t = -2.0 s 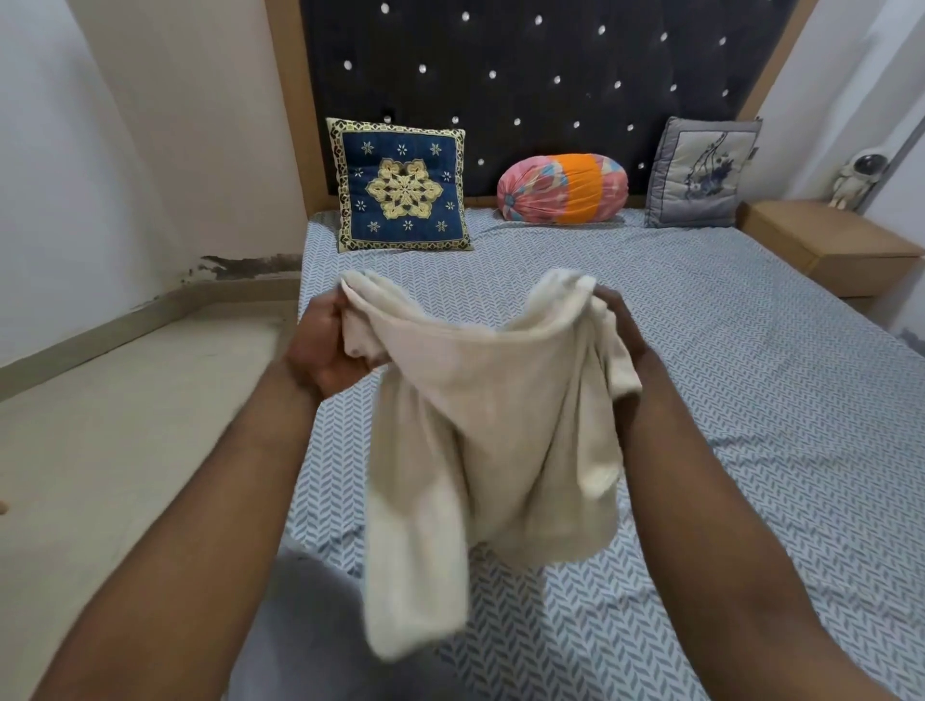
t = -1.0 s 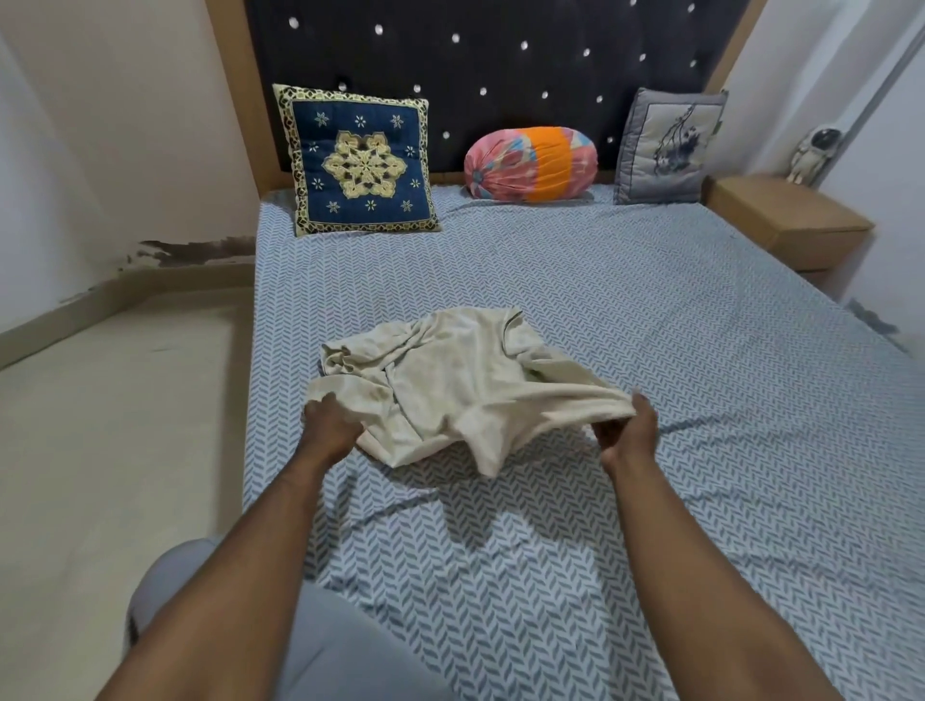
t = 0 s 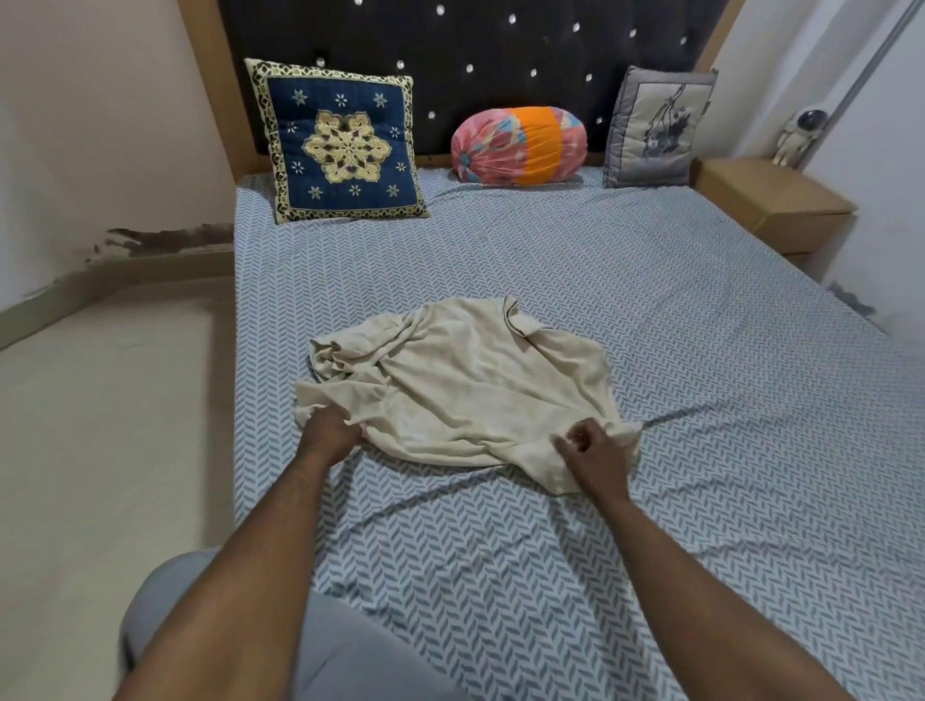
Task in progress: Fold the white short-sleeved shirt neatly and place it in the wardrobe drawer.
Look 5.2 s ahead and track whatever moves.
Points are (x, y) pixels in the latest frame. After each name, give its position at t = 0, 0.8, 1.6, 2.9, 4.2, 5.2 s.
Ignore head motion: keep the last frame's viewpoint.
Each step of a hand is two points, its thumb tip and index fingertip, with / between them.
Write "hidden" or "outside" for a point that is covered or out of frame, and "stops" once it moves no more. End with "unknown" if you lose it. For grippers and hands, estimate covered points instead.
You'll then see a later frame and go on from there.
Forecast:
white short-sleeved shirt: (465, 387) (455, 388) (468, 411) (469, 414) (462, 416) (467, 437)
left hand: (363, 428)/(346, 421) (331, 461)/(331, 478) (322, 499)/(318, 469) (311, 468)/(309, 482) (247, 476)/(258, 469) (292, 550)/(282, 571)
right hand: (554, 441)/(571, 442) (579, 421)/(596, 422) (363, 466)/(357, 470) (349, 449)/(346, 451) (529, 497)/(520, 482) (573, 503)/(593, 497)

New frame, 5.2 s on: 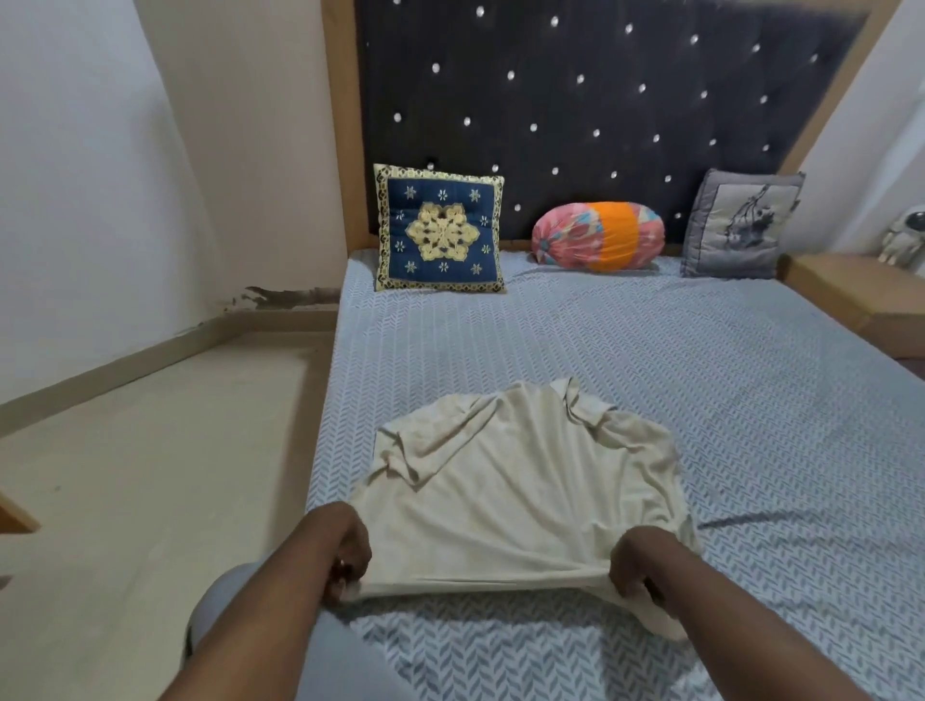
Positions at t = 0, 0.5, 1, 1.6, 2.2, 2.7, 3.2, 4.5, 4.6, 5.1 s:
white short-sleeved shirt: (520, 494) (547, 234) (498, 282) (507, 448) (506, 477) (494, 258) (485, 256) (496, 499) (496, 497) (485, 484)
left hand: (347, 574)/(336, 592) (398, 108)/(417, 98) (347, 238)/(360, 238) (375, 542)/(372, 540) (365, 573)/(370, 589) (355, 160)/(361, 146) (329, 299)/(338, 302) (391, 616)/(383, 614) (422, 567)/(423, 558) (475, 589)/(467, 506)
right hand: (627, 585)/(650, 583) (690, 159)/(703, 132) (633, 278)/(646, 280) (658, 518)/(666, 509) (630, 546)/(637, 575) (612, 186)/(627, 164) (612, 299)/(623, 266) (646, 614)/(686, 590) (707, 612)/(727, 609) (668, 558)/(672, 552)

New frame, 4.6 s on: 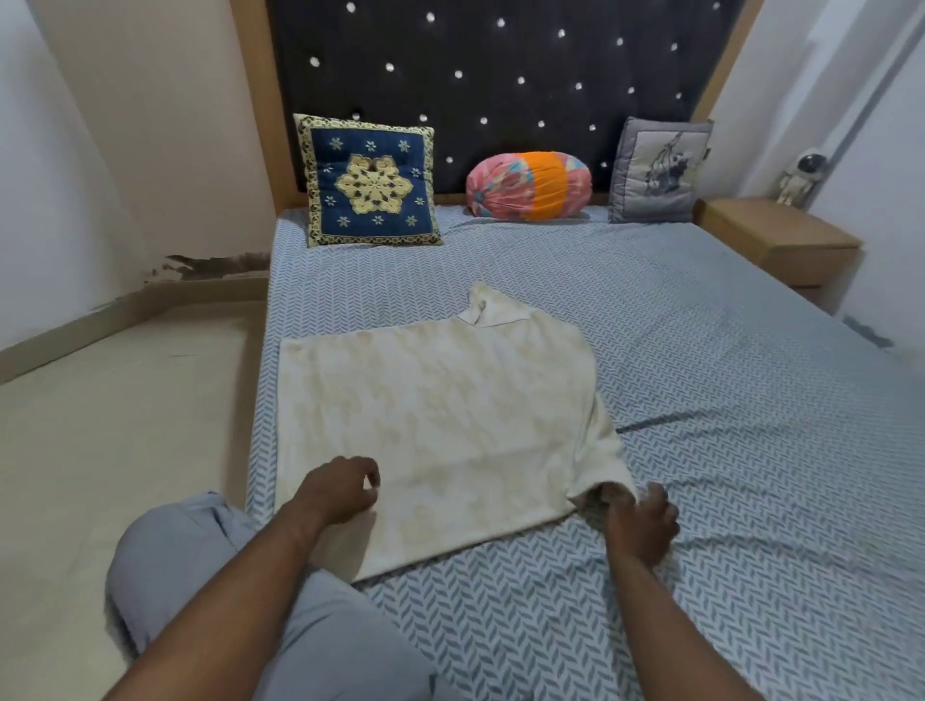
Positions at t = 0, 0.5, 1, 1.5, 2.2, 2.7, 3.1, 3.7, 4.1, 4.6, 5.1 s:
white short-sleeved shirt: (441, 426) (431, 418) (443, 423) (438, 416) (441, 423) (442, 411) (441, 424) (441, 432) (438, 428) (439, 421) (453, 411)
left hand: (372, 490)/(373, 484) (425, 507)/(415, 438) (426, 510)/(416, 434) (439, 450)/(424, 413) (471, 432)/(470, 368) (470, 431)/(469, 361) (470, 431)/(468, 359) (469, 431)/(468, 356) (468, 431)/(467, 358) (452, 447)/(453, 407) (476, 484)/(470, 478)
right hand: (625, 495)/(645, 495) (595, 461)/(600, 456) (693, 514)/(702, 516) (609, 464)/(611, 441) (624, 396)/(622, 395) (596, 399)/(596, 395) (659, 394)/(659, 394) (590, 341)/(593, 341) (645, 387)/(648, 396) (636, 413)/(650, 430) (646, 483)/(672, 497)

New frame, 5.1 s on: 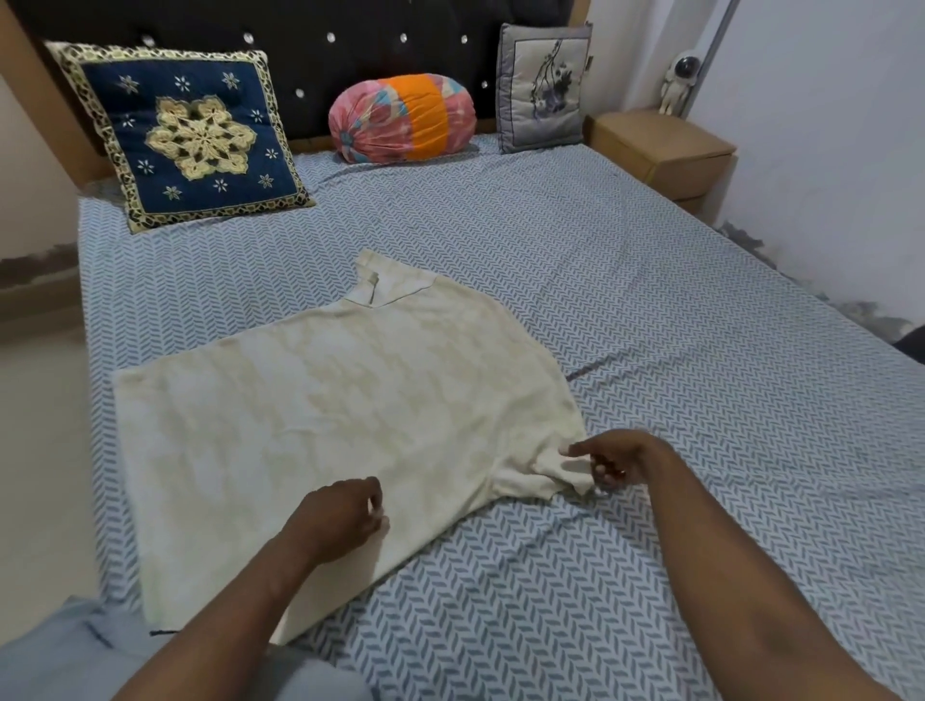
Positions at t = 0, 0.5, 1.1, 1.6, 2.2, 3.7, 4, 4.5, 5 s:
white short-sleeved shirt: (347, 422) (344, 443) (348, 467) (357, 459) (354, 439) (338, 393) (340, 391) (334, 400) (338, 393)
left hand: (385, 508)/(378, 501) (291, 679)/(281, 623) (236, 670)/(235, 628) (225, 663)/(219, 632) (200, 656)/(202, 644) (360, 491)/(336, 439) (353, 465)/(333, 434) (279, 460)/(257, 441) (197, 496)/(184, 484)
right hand: (564, 455)/(589, 463) (602, 480)/(608, 473) (540, 503)/(543, 494) (487, 524)/(476, 507) (475, 477)/(473, 477) (478, 461)/(469, 447) (490, 278)/(482, 272) (533, 372)/(535, 367) (426, 372)/(416, 365)

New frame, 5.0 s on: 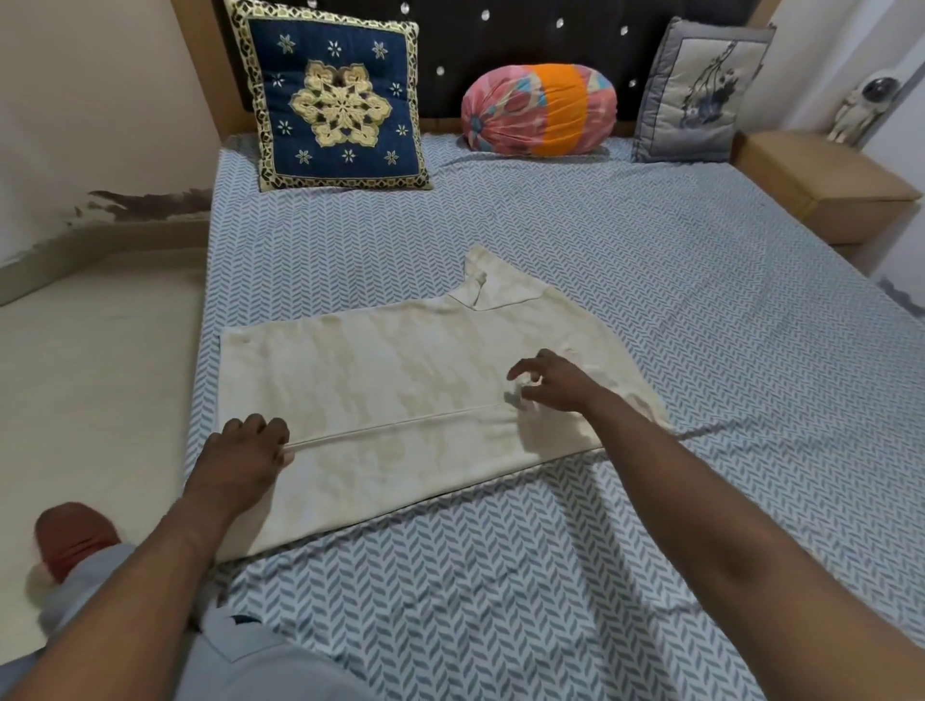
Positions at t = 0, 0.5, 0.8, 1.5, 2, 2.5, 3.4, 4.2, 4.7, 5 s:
white short-sleeved shirt: (431, 397) (430, 398) (421, 399) (426, 400) (418, 409) (407, 409) (444, 425) (437, 433) (432, 437) (426, 430)
left hand: (278, 472)/(269, 458) (247, 461)/(250, 449) (395, 471)/(391, 422) (361, 445)/(361, 445) (260, 360)/(258, 330) (219, 342)/(230, 337) (258, 464)/(252, 439) (398, 441)/(364, 385) stops
right hand: (525, 395)/(514, 384) (515, 384)/(513, 374) (609, 386)/(617, 376) (615, 387)/(613, 365) (472, 314)/(459, 287) (484, 306)/(484, 301) (511, 400)/(514, 388) (589, 356)/(592, 362) (560, 350)/(587, 350) (583, 332)/(585, 333)

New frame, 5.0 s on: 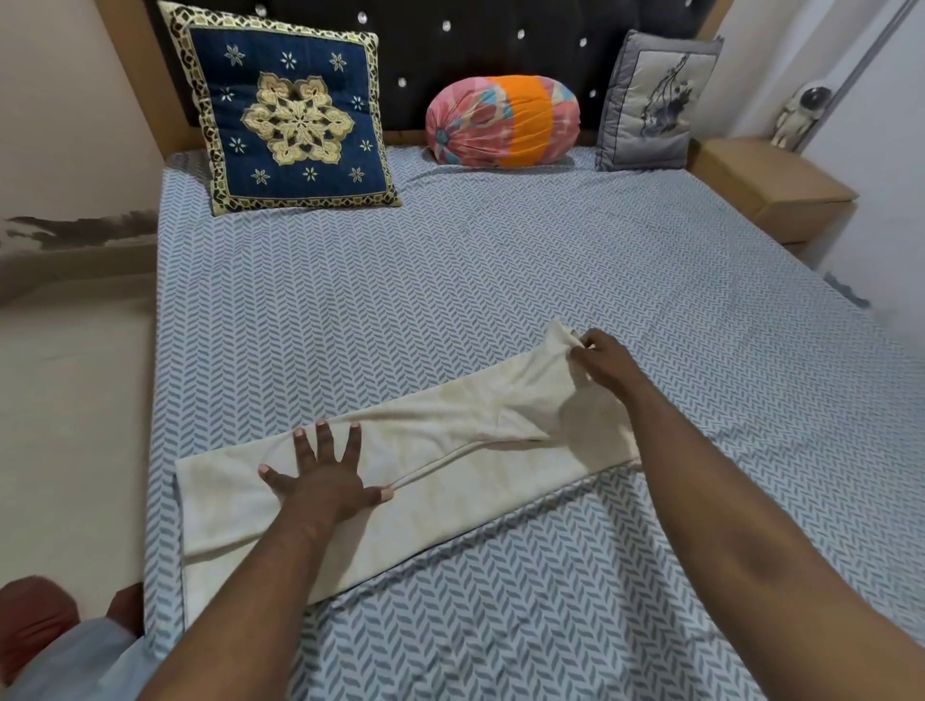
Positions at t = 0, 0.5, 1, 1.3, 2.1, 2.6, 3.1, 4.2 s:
right hand: (577, 355)/(578, 355) (594, 357)/(601, 369) (605, 354)/(617, 353) (612, 393)/(601, 379) (602, 385)/(604, 362) (592, 362)/(588, 360) (575, 407)/(596, 422) (593, 414)/(607, 440)

